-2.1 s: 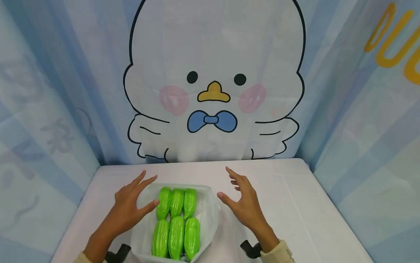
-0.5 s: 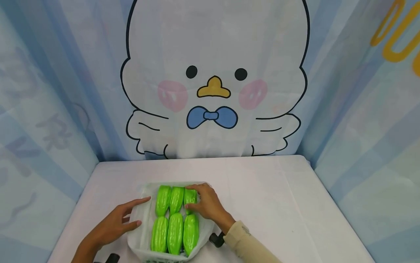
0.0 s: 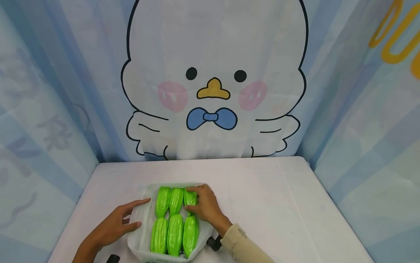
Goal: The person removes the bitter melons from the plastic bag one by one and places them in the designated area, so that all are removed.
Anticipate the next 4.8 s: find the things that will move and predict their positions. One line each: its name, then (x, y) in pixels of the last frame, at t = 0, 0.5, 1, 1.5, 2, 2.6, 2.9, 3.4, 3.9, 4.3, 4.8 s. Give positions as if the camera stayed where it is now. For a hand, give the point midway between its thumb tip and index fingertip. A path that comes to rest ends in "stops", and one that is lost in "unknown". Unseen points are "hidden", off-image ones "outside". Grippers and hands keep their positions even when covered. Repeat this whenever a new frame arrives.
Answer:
green bitter melon: (190, 200) (190, 199) (190, 198) (197, 194) (207, 188) (221, 187) (225, 188) (226, 193) stops
right hand: (187, 197) (189, 197) (189, 197) (195, 192) (205, 187) (219, 185) (224, 187) (226, 191) (226, 194) (227, 193) (226, 186)

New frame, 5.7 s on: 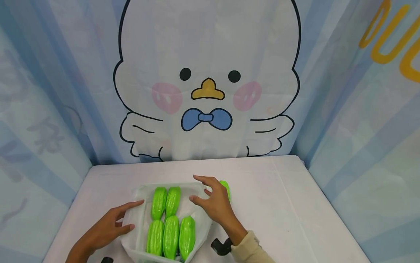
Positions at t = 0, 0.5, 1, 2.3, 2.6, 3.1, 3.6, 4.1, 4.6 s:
green bitter melon: (173, 201) (173, 201) (173, 201) (172, 200) (172, 201) (172, 199) (172, 199) (174, 197) (183, 193)
right hand: (193, 186) (181, 190) (174, 194) (169, 198) (169, 197) (169, 196) (168, 197) (171, 195) (180, 192)

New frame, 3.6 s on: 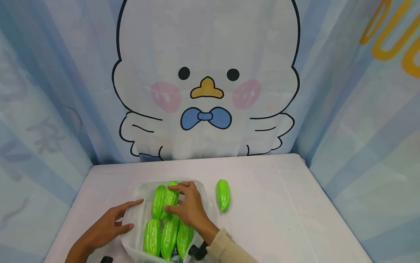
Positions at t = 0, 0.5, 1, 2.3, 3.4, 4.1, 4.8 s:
green bitter melon: (171, 198) (173, 196) (182, 192) (224, 184) (239, 192) stops
right hand: (168, 196) (170, 194) (180, 191) (224, 182) (238, 189) (236, 182) (201, 182)

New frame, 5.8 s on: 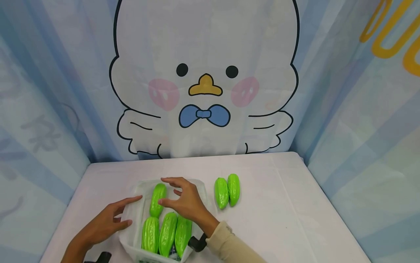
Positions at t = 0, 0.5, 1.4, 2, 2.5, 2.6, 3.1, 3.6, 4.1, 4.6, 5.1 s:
green bitter melon: (157, 200) (157, 200) (158, 200) (159, 199) (158, 198) (158, 198) (163, 195) (176, 188) (195, 186) (213, 184) (233, 182)
right hand: (161, 189) (156, 192) (153, 196) (155, 197) (154, 196) (154, 196) (159, 192) (173, 186) (192, 183) (211, 181) (231, 178)

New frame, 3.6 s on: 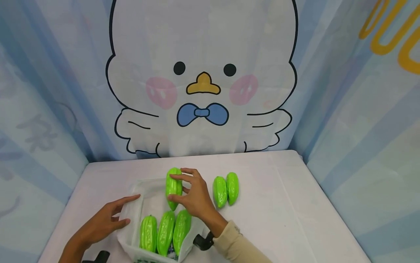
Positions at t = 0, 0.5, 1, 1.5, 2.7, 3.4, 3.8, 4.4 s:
green bitter melon: (174, 188) (193, 185) (211, 183) (231, 181) (248, 186) (246, 187) stops
right hand: (171, 185) (190, 183) (210, 180) (229, 177) (248, 181) (248, 180) (247, 177) (224, 184)

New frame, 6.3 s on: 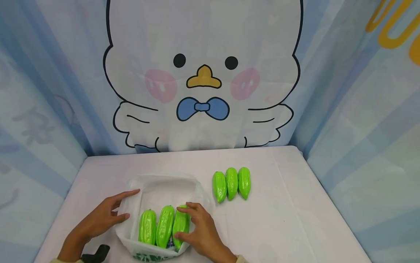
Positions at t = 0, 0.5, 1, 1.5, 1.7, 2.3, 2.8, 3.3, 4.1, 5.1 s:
green bitter melon: (180, 226) (180, 225) (181, 220) (183, 212) (185, 209) (199, 198) (220, 189) (239, 182) (260, 178) (260, 182)
right hand: (177, 220) (175, 223) (177, 217) (179, 208) (182, 205) (197, 195) (218, 187) (237, 180) (258, 174) (260, 177)

